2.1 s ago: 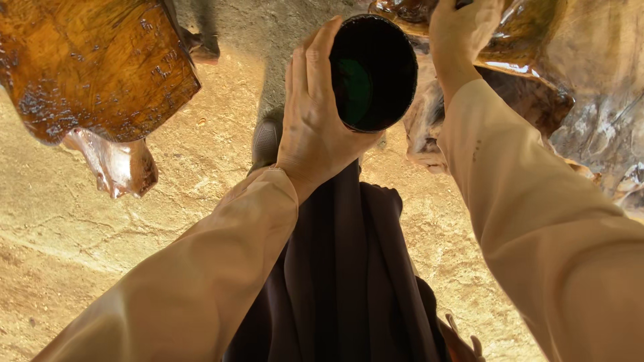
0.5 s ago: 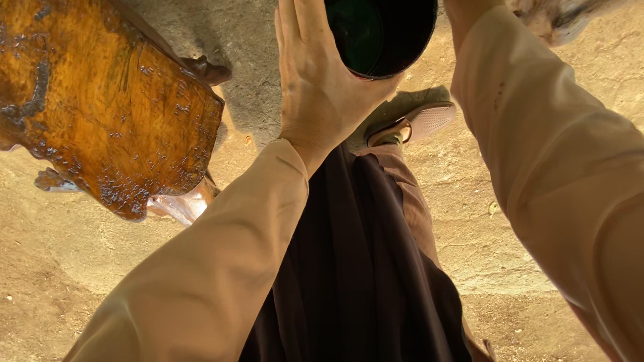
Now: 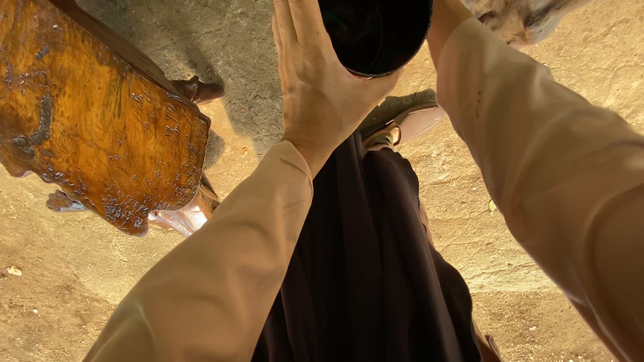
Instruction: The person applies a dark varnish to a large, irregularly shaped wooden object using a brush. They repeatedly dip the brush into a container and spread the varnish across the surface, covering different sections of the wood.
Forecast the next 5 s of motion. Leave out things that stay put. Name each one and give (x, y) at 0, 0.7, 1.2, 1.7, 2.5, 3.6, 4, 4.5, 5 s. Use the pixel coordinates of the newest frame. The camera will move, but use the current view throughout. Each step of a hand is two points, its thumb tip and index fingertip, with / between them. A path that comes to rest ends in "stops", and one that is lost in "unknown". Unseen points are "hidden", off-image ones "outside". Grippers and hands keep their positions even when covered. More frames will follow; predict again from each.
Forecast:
open varnish can: (374, 24) (408, 5) outside outside (482, 4) outside outside outside outside
left hand: (399, 54)/outside (435, 66)/outside (497, 41)/outside (487, 31)/outside (482, 70)/outside (419, 12)/outside (393, 23)/outside (416, 30)/outside (431, 40)/outside

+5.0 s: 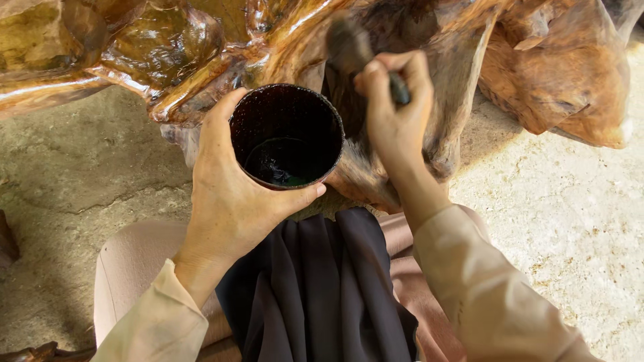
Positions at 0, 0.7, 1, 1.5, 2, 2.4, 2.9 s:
open varnish can: (286, 138) (284, 158) (272, 158) (276, 163) (262, 169) (251, 171) (244, 175)
paintbrush with dark green handle: (370, 64) (374, 31) (389, 31) (342, 60) (291, 8) outside (236, 7)
left hand: (318, 186)/(244, 91) (318, 206)/(234, 103) (304, 207)/(220, 107) (308, 212)/(226, 112) (295, 219)/(204, 122) (287, 219)/(193, 125) (285, 216)/(184, 128)
right hand: (376, 51)/(382, 59) (384, 34)/(385, 41) (392, 47)/(393, 50) (352, 66)/(357, 71) outside outside (231, 10)/(235, 2)

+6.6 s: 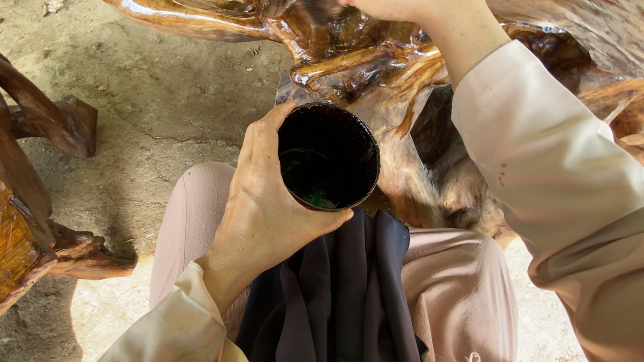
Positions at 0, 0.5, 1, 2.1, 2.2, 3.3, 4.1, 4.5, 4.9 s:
open varnish can: (327, 158) (334, 162) (337, 173) (321, 169) (326, 166) (316, 175) (319, 166) stops
paintbrush with dark green handle: hidden (294, 7) (340, 27) (383, 110) (379, 110) (388, 104) (398, 102) (376, 97) (368, 105)
left hand: (348, 210)/(289, 103) (352, 212)/(296, 106) (353, 223)/(300, 117) (338, 216)/(290, 111) (341, 215)/(295, 107) (328, 223)/(286, 119) (333, 213)/(291, 111) stops

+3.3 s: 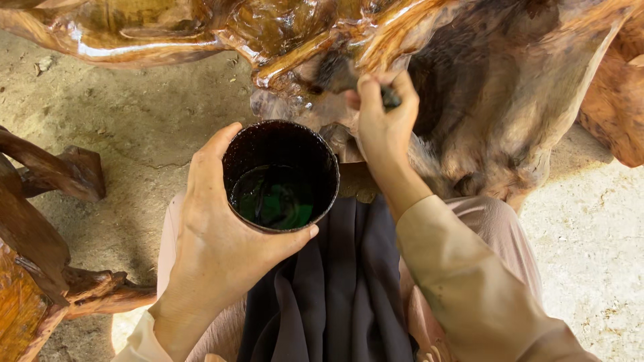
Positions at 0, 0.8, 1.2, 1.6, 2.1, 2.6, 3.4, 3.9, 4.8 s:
open varnish can: (281, 177) (283, 166) (285, 167) (283, 167) (285, 161) (281, 159) (267, 156) (289, 156) (366, 142)
paintbrush with dark green handle: (357, 81) (367, 77) (342, 77) (336, 87) (352, 117) (349, 120) (355, 103) (498, 64) (512, 41)
left hand: (308, 225)/(232, 125) (311, 213)/(237, 116) (315, 213)/(240, 116) (313, 214)/(235, 117) (315, 207)/(239, 111) (311, 207)/(237, 111) (299, 201)/(226, 113) (319, 200)/(249, 110) (387, 194)/(335, 91)
right hand: (362, 82)/(367, 91) (374, 69)/(376, 78) (344, 76)/(358, 71) (340, 84)/(343, 87) (354, 128)/(363, 123) (354, 126)/(364, 125) (360, 99)/(369, 99) (504, 57)/(499, 69) (520, 33)/(522, 42)

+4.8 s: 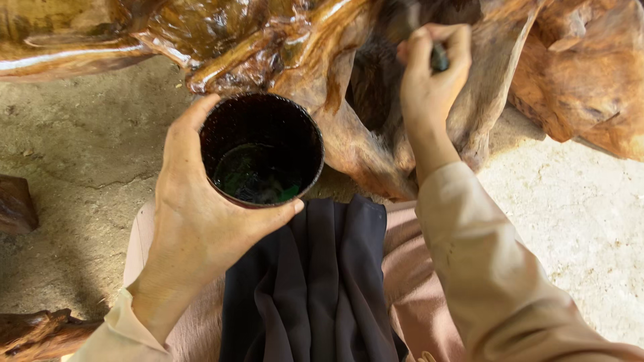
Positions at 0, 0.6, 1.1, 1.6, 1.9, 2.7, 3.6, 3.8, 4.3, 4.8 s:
open varnish can: (261, 150) (276, 156) (287, 154) (301, 146) (320, 144) (341, 126) (318, 104) (308, 112) (302, 116) (302, 113)
paintbrush with dark green handle: (417, 34) (387, 50) (386, 58) (364, 103) (346, 140) (417, 113) (517, 69) (457, 70) (475, 74) (503, 68)
left hand: (293, 202)/(214, 97) (302, 204)/(238, 107) (308, 200)/(252, 104) (317, 188)/(277, 99) (334, 189)/(299, 100) (363, 152)/(317, 79) (340, 123)/(288, 60) (332, 131)/(282, 66) (325, 139)/(273, 74) (325, 143)/(271, 70)
right hand: (422, 26)/(425, 34) (401, 49)/(405, 55) (391, 53)/(399, 54) unknown

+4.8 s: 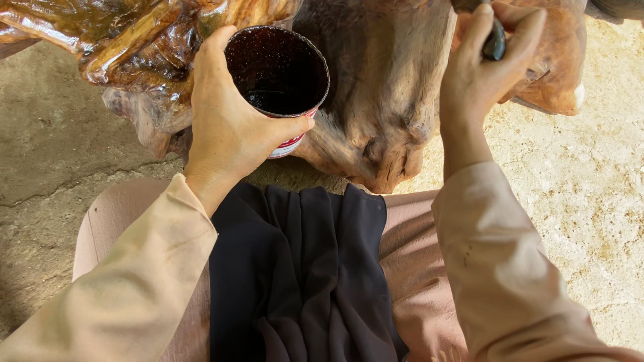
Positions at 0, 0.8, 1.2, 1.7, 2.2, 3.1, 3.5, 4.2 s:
open varnish can: (276, 84) (254, 81) (220, 75) (195, 81) (224, 87) (247, 81) (257, 80) (253, 86)
paintbrush with dark green handle: (483, 20) outside outside outside outside outside outside (361, 10)
left hand: (305, 118)/(234, 34) (291, 126)/(198, 23) (268, 134)/(150, 12) (246, 141)/(114, 10) (269, 144)/(155, 20) (300, 166)/outside (302, 163)/outside (296, 168)/outside
right hand: (476, 16)/(481, 30) outside outside outside outside outside outside (377, 17)/(370, 23)

